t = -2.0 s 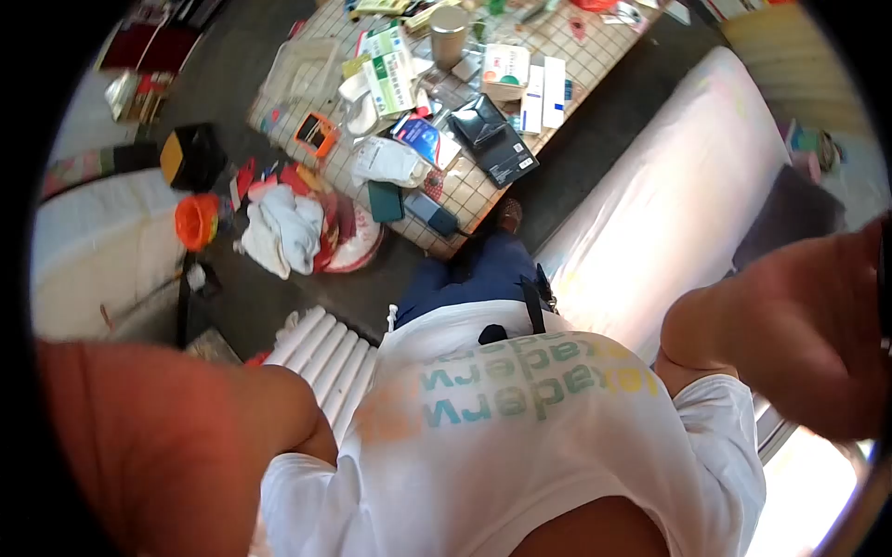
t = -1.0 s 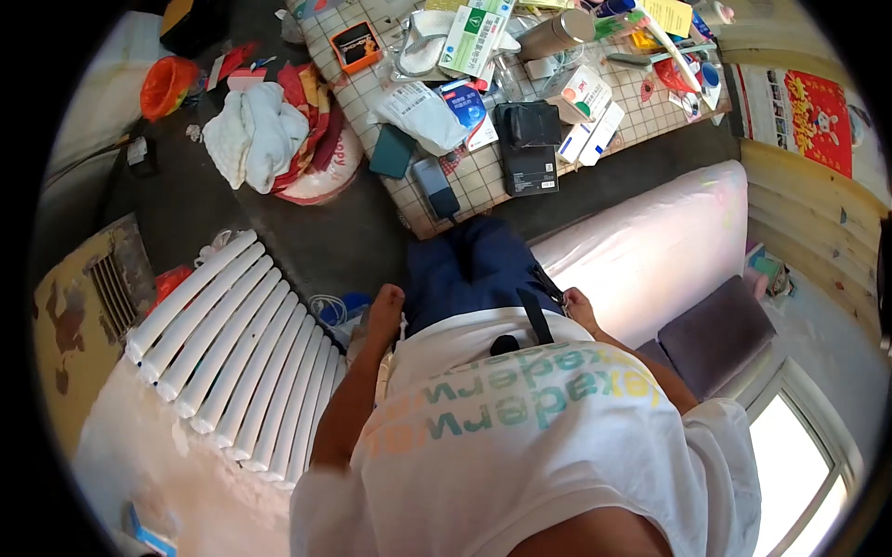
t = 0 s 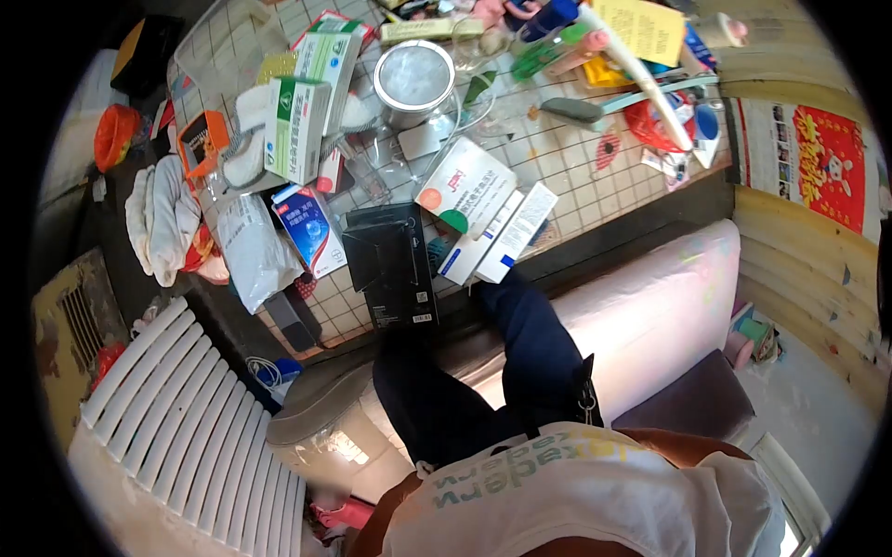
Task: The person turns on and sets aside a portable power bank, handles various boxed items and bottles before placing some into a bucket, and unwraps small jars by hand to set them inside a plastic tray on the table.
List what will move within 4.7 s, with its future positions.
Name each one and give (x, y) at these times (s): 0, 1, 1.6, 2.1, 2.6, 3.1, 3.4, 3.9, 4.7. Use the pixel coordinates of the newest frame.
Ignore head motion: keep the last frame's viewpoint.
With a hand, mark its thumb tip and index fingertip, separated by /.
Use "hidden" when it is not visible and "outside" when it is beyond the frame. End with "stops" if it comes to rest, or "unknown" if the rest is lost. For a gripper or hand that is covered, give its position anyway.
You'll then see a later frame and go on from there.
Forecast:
gray power bank with cable: (293, 319) (293, 319) (290, 315) (271, 295) (368, 366) (490, 343) (483, 347) (463, 351) (476, 376)
left hand: (438, 480)/(443, 480) (427, 384)/(425, 381) (346, 362)/(329, 370) (310, 333)/(282, 342) (391, 433)/(408, 408) (485, 411)/(492, 383) (476, 403)/(501, 384) (499, 417)/(471, 401) (481, 416)/(477, 403)
right hand: (604, 436)/(602, 440) (557, 308)/(579, 290) (542, 284)/(545, 277) (536, 279)/(539, 276) (540, 297)/(541, 289) (496, 446)/(485, 453) (509, 380)/(500, 378) (516, 402)/(493, 376) (515, 420)/(495, 426)

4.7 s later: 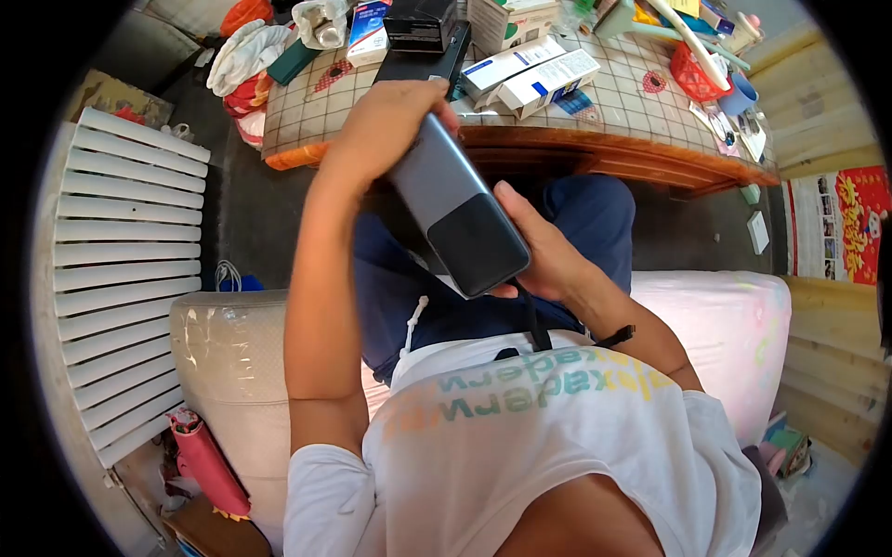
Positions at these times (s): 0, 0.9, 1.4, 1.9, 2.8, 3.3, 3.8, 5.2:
gray power bank with cable: (454, 206) (363, 160) (344, 161) (358, 163) (434, 124) (429, 107) (431, 112) (405, 229)
pink fabric pillow with patterned end: (209, 465) (209, 465) (209, 465) (209, 465) (209, 464) (223, 467) (301, 476) (298, 455)
left hand: (442, 81)/(442, 121) (293, 139)/(365, 96) (251, 187)/(287, 166) (282, 183)/(301, 159) (209, 480)/(216, 464) (232, 482)/(230, 473) (318, 492)/(316, 482) (332, 221)/(381, 194)
right hand: (500, 180)/(453, 221) (486, 250)/(478, 208) (350, 205)/(346, 150) (390, 257)/(404, 155) (446, 158)/(434, 154) (436, 144)/(425, 138) (442, 144)/(424, 138) (431, 297)/(428, 211)

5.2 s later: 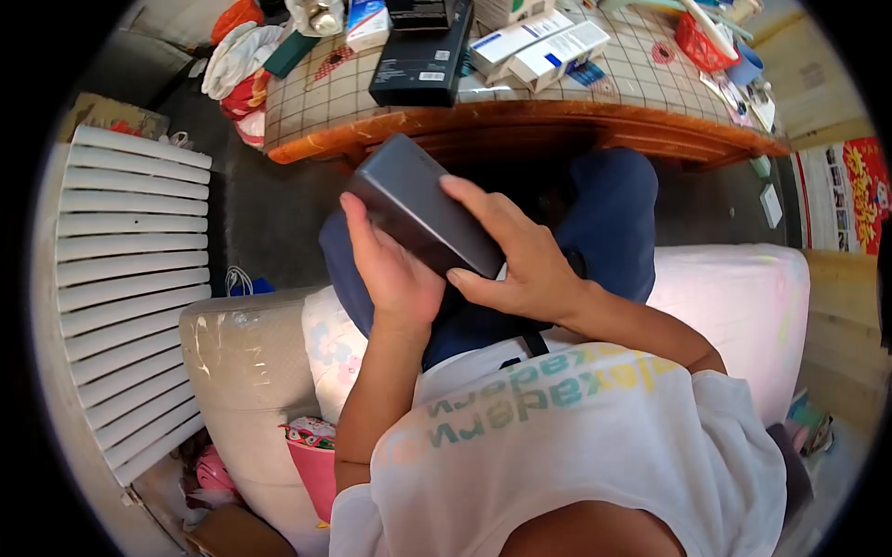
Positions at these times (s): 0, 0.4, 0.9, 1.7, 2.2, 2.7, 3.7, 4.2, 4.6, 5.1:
gray power bank with cable: (425, 206) (434, 211) (459, 183) (448, 188) (461, 208) (488, 227) (416, 246) (411, 229) (437, 271) (433, 315)
left hand: (344, 200)/(397, 168) (339, 192)/(392, 166) (390, 171)/(395, 141) (419, 243)/(447, 194) (469, 273)/(459, 207) (508, 280)/(490, 215) (359, 203)/(405, 180) (342, 204)/(400, 175) (430, 185)/(422, 188) (402, 296)/(403, 276)
right hand: (461, 277)/(453, 180) (491, 234)/(457, 181) (522, 176)/(460, 192) (517, 204)/(474, 167) (534, 192)/(470, 172) (527, 157)/(467, 187) (383, 191)/(356, 150) (434, 185)/(422, 148) (432, 284)/(425, 221) (422, 312)/(400, 281)

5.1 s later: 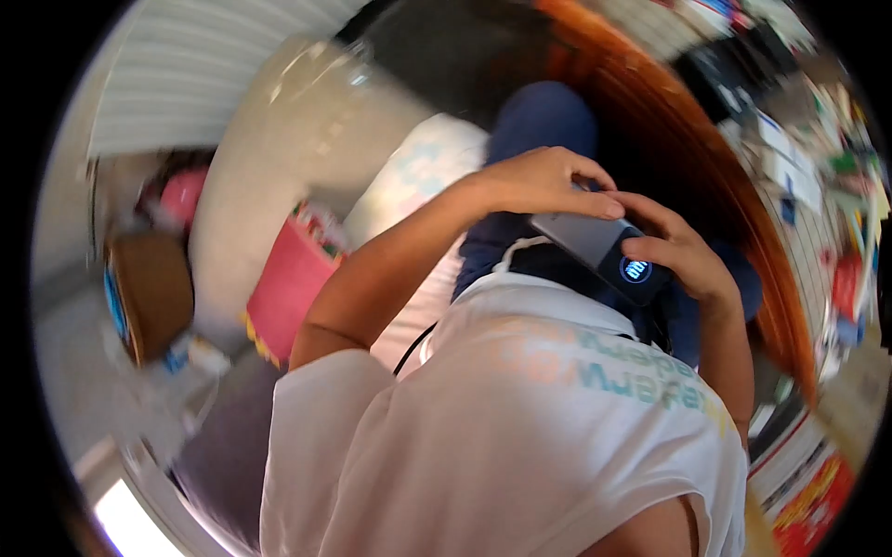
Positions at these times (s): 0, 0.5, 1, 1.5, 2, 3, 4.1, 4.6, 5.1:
gray power bank with cable: (602, 248) (295, 277) (257, 265) (262, 241) (272, 245) stops
small black box: (762, 53) (762, 53) (762, 53) (762, 53) (762, 53) (767, 37) outside stops
large flat black box: (722, 81) (722, 81) (722, 81) (722, 81) (727, 73) (725, 81) (726, 89) (712, 135) (730, 194)
left hand: (608, 212)/(599, 192) (279, 259)/(295, 253) (235, 258)/(245, 264) (267, 247)/(260, 237) (273, 181)/(262, 158) (765, 38)/(743, 5) (635, 9)/(628, 44) (712, 133)/(695, 119) (742, 183)/(726, 156)
right hand: (625, 244)/(604, 196) (523, 233)/(510, 226) (542, 224)/(534, 215) (600, 217)/(592, 206) (735, 118)/(717, 124) (715, 119)/(700, 127) (731, 154)/(715, 140) (721, 215)/(752, 195) (824, 147)/(851, 154)

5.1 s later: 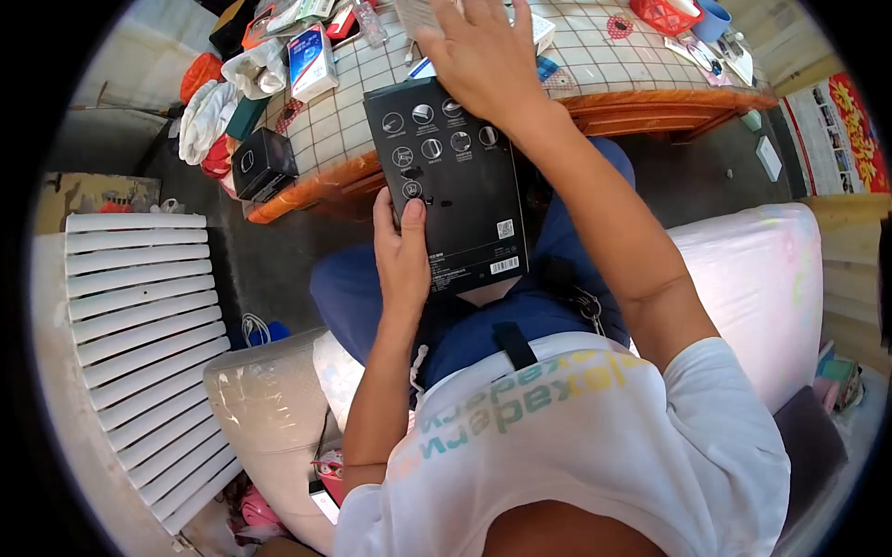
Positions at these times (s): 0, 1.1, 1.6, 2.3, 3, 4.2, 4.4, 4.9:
large flat black box: (449, 184) (466, 204) (485, 224) (483, 226) (447, 223) (464, 202) (454, 206) (419, 236)
left hand: (413, 195)/(402, 180) (407, 236)/(389, 185) (396, 235)/(410, 202) (430, 217)/(415, 185) (366, 226)/(369, 216) (463, 284)/(336, 188) (440, 257)/(377, 179) (430, 256)/(371, 176)
right hand: (407, 44)/outside (476, 136)/(460, 107) (521, 91)/(509, 110) (506, 166)/(512, 171) (492, 258)/(485, 210) (535, 130)/(499, 134) (516, 143)/(484, 114) (479, 200)/(456, 175)

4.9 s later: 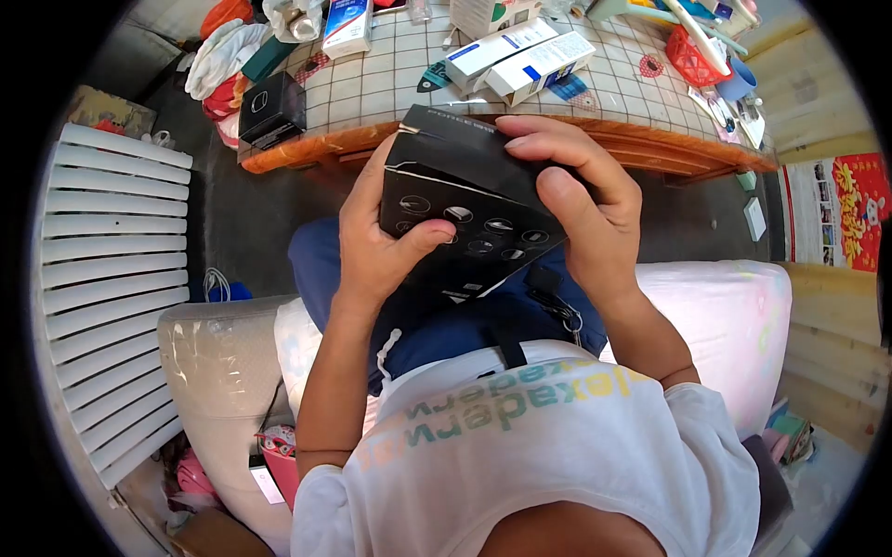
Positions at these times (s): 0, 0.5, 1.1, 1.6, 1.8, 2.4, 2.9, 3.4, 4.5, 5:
large flat black box: (471, 202) (473, 205) (501, 211) (636, 170) (680, 138) (629, 67) (621, 69) stops
white and blue carton: (539, 67) (539, 67) (539, 67) (539, 67) (554, 61) (516, 73) (539, 87) (516, 132) (435, 177) (412, 161)
white and blue carton: (499, 54) (499, 54) (499, 54) (499, 54) (499, 54) (477, 55) (463, 62) stops
left hand: (460, 229)/(407, 138) (459, 232)/(410, 147) (484, 234)/(436, 148) (534, 104)/(511, 61) (526, 92)/(499, 43) (480, 114)/(467, 66) (496, 128)/(482, 92) (490, 182)/(495, 182) (381, 127)/(390, 124) (405, 146)/(406, 147)
right hand: (534, 183)/(516, 154) (531, 189)/(511, 163) (534, 253)/(557, 153) (713, 196)/(688, 191) (726, 188)/(703, 183) (666, 99)/(647, 104) (599, 133)/(588, 136) (522, 138)/(505, 133) (471, 215)/(458, 207) (463, 231)/(452, 223)

